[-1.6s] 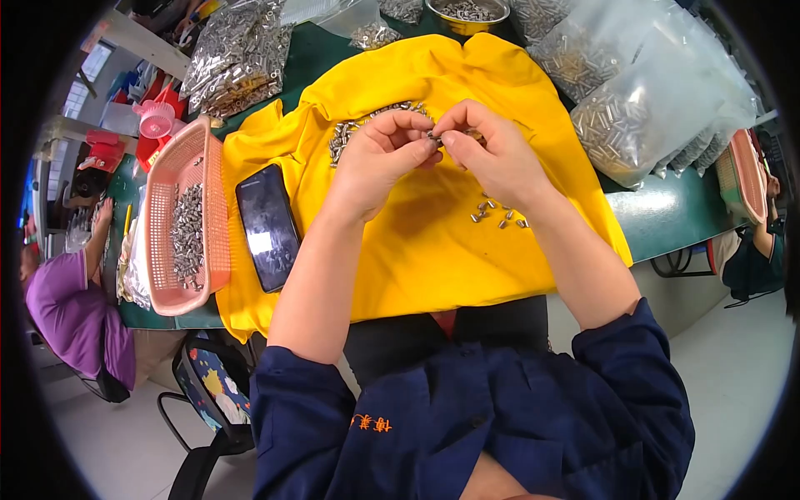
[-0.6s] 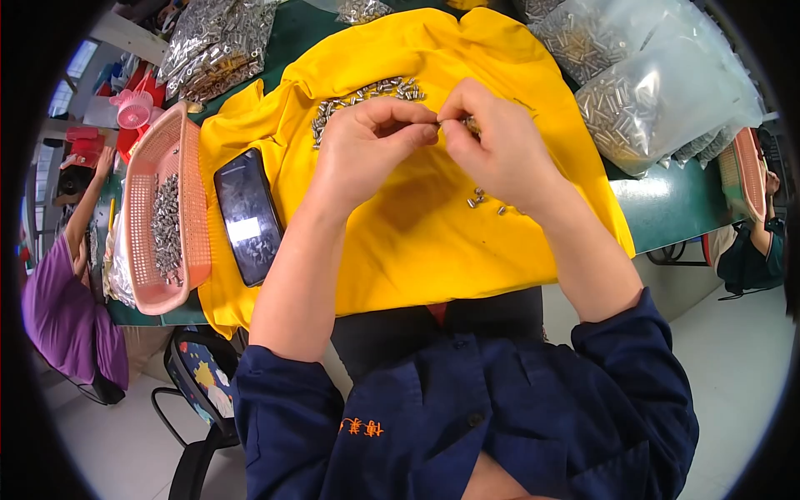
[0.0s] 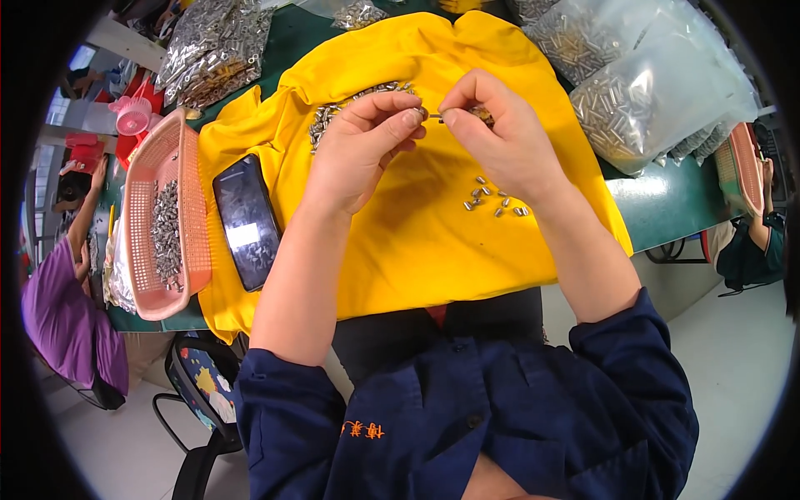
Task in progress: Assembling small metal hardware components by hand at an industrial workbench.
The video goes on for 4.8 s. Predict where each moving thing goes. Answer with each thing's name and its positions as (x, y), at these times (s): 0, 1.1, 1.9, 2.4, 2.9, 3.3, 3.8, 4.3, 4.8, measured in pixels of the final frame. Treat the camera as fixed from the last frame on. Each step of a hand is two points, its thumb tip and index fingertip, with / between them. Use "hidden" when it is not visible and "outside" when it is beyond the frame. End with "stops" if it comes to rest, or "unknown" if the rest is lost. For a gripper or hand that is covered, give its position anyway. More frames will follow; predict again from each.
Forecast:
thin metal pin: (436, 116) (474, 80) (448, 98) (448, 104) (464, 74) (506, 128) (546, 193) (539, 108) (513, 127)
bunch of small brass pins: (481, 115) (519, 88) (486, 103) (486, 105) (507, 80) (545, 137) (579, 205) (563, 164) (546, 127)
small silver metal cylinder: hidden hidden hidden hidden hidden hidden hidden (479, 110) (504, 127)
left hand: (409, 115)/(414, 103) (423, 150)/(429, 132) (394, 140)/(397, 127) (409, 118)/(412, 114) (430, 138)/(436, 129) (472, 181)/(482, 172) (457, 201)/(449, 186) (477, 119)/(480, 107) (497, 129)/(500, 119)
right hand: (451, 115)/(452, 111) (484, 85)/(484, 79) (462, 102)/(465, 96) (462, 105)/(465, 104) (476, 71)/(477, 73) (540, 44)/(541, 45) (556, 197)/(556, 194) (553, 119)/(549, 113) (523, 128)/(525, 126)

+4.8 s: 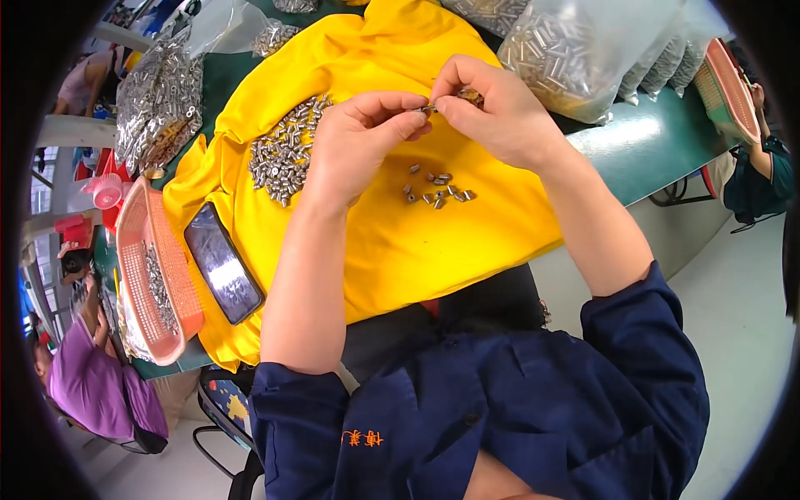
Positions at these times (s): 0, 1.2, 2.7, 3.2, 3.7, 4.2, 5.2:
thin metal pin: (432, 107) (437, 107) (433, 126) (429, 129) (433, 111) (431, 114) (462, 61)
bunch of small brass pins: (470, 96) (477, 101) (472, 115) (461, 125) (473, 106) (473, 108) (504, 70)
small silver metal cylinder: (425, 110) (428, 108) (425, 130) (423, 132) (413, 115) (421, 118) hidden
left hand: (416, 115)/(421, 102) (412, 109)/(419, 97) (414, 136)/(418, 123) (416, 136)/(418, 126) (404, 118)/(410, 106) (403, 116)/(412, 105) (441, 154)/(446, 144)
right hand: (444, 105)/(446, 102) (448, 107)/(448, 102) (444, 124)/(446, 117) (442, 133)/(443, 124) (447, 112)/(450, 102) (446, 113)/(448, 106) (473, 66)/(477, 61)

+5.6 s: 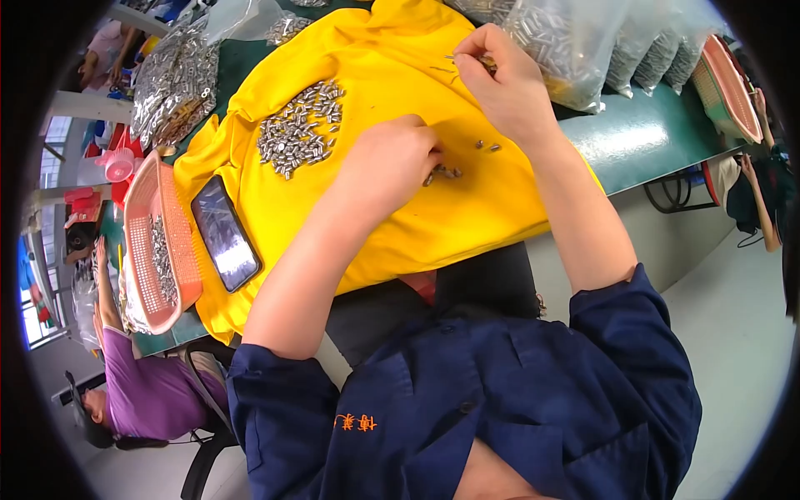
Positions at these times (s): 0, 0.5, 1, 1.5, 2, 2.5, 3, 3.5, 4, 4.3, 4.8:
thin metal pin: (451, 56) (420, 99) (418, 108) (427, 91) (419, 101) (431, 84) (452, 50) (427, 95) stops
bunch of small brass pins: (488, 64) (461, 90) (452, 101) (462, 88) (458, 94) (470, 82) (490, 59) (465, 88) stops
small silver metal cylinder: hidden (392, 106) (413, 111) (413, 109) (412, 106) (404, 100) hidden hidden hidden hidden hidden
left hand: (432, 156)/(431, 151) (378, 103)/(385, 97) (399, 110)/(405, 100) (395, 107)/(397, 100) (398, 106)/(402, 98) (408, 103)/(408, 97) (449, 173)/(454, 164) (415, 112)/(414, 99) (411, 106)/(411, 97) (401, 106)/(402, 96) (395, 99)/(405, 88)
right hand: (462, 57)/(465, 54) (434, 96)/(437, 90) (428, 109)/(429, 103) (436, 95)/(440, 88) (431, 101)/(433, 94) (446, 80)/(447, 74) (464, 51)/(467, 48) (440, 92)/(441, 89) stops

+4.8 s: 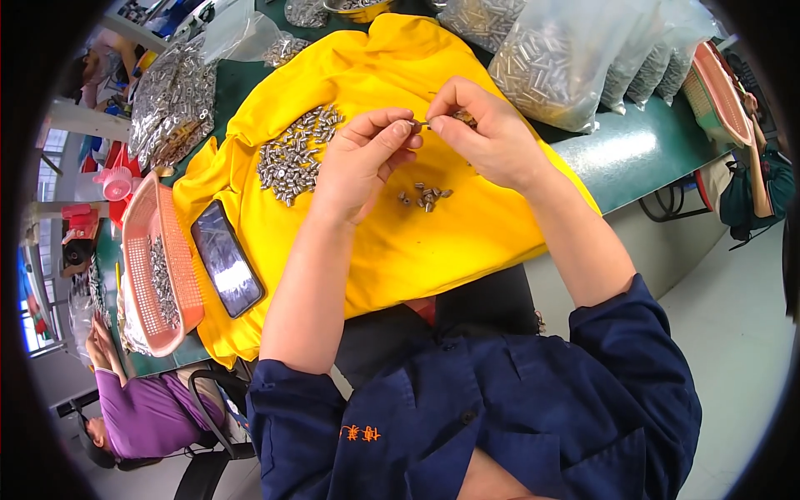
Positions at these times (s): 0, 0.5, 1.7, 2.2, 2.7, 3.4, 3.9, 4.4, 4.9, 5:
thin metal pin: (425, 122) (424, 124) (428, 133) (418, 142) (426, 124) (422, 130) (447, 97) (458, 77) (431, 122) (428, 132)
bunch of small brass pins: (464, 119) (455, 126) (464, 121) (442, 139) (465, 116) (460, 124) (489, 98) (496, 86) (471, 112) (467, 121)
small silver metal cylinder: hidden hidden (419, 139) (415, 144) (402, 128) (416, 134) (401, 125) hidden hidden hidden
left hand: (398, 126)/(407, 114) (407, 125)/(413, 117) (409, 143)/(412, 131) (406, 145)/(408, 135) (392, 128)/(402, 117) (398, 133)/(407, 123) (398, 128)/(403, 120) (428, 164)/(430, 155) (423, 153)/(424, 143) (415, 145)/(415, 133)
right hand: (438, 124)/(439, 118) (435, 128)/(438, 122) (443, 128)/(442, 123) (431, 140)/(431, 133) (439, 121)/(439, 116) (434, 129)/(437, 123) (457, 98)/(459, 95) (468, 76)/(474, 74) (446, 118)/(446, 114) (440, 127)/(440, 124)

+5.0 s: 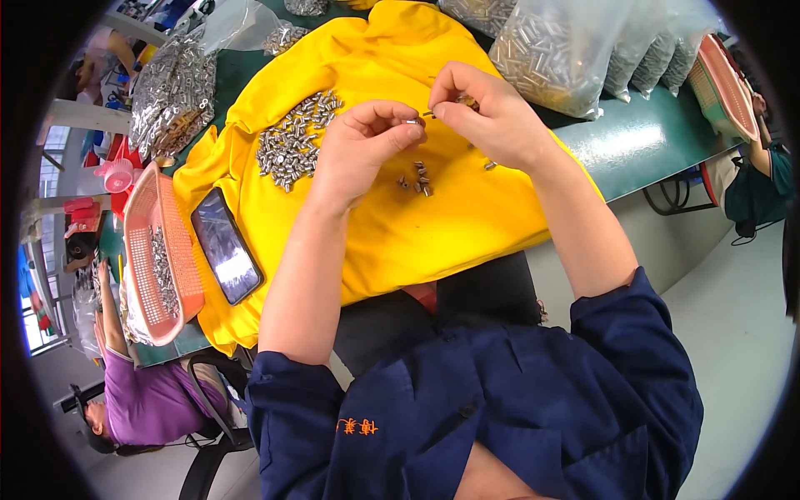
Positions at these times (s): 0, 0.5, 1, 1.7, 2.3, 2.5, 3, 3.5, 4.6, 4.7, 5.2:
bunch of small brass pins: (468, 102) (462, 106) (449, 117) (464, 103) (453, 110) (468, 99) (460, 106) (455, 111) (464, 101) (459, 112) (454, 117)
small silver metal cylinder: (412, 121) (421, 118) (417, 120) (413, 112) (417, 115) (405, 104) (417, 112) (420, 114) hidden hidden hidden
left hand: (415, 128)/(415, 115) (413, 122)/(414, 110) (414, 124)/(414, 114) (400, 112)/(409, 101) (408, 114)/(413, 103) (398, 108)/(403, 97) (404, 113)/(412, 100) (411, 114)/(415, 102) (411, 150)/(415, 145) (408, 139)/(410, 129) (407, 132)/(410, 121)

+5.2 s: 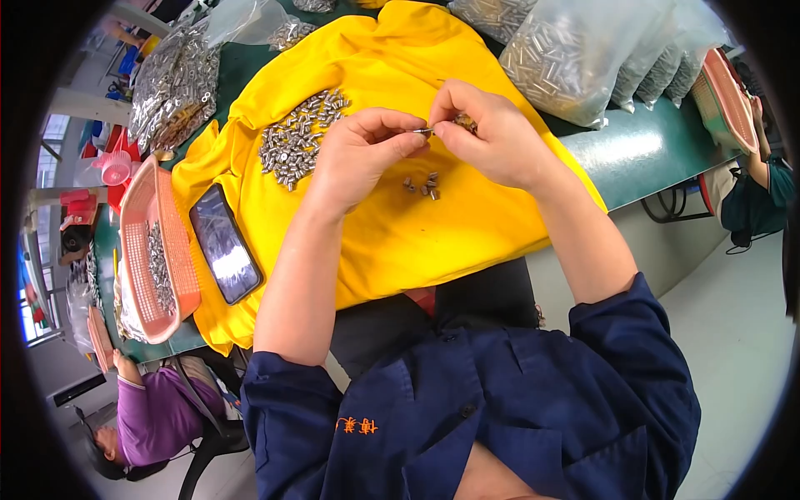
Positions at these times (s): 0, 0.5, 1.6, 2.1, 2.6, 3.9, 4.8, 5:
thin metal pin: (428, 130) (425, 128) (428, 119) (429, 121) (460, 72) (430, 123) stops
bunch of small brass pins: (465, 122) (455, 129) (464, 117) (458, 124) (495, 79) (464, 118) stops
left hand: (416, 136)/(419, 125) (417, 134)/(416, 120) (397, 120)/(406, 110) (411, 123)/(418, 113) (450, 135)/(455, 118) (411, 127)/(417, 116) (396, 115)/(402, 108) (403, 120)/(409, 114)
right hand: (446, 129)/(444, 123) (439, 129)/(443, 123) (441, 120)/(444, 113) (437, 125)/(439, 118) (469, 75)/(471, 71) (442, 123)/(442, 118) stops

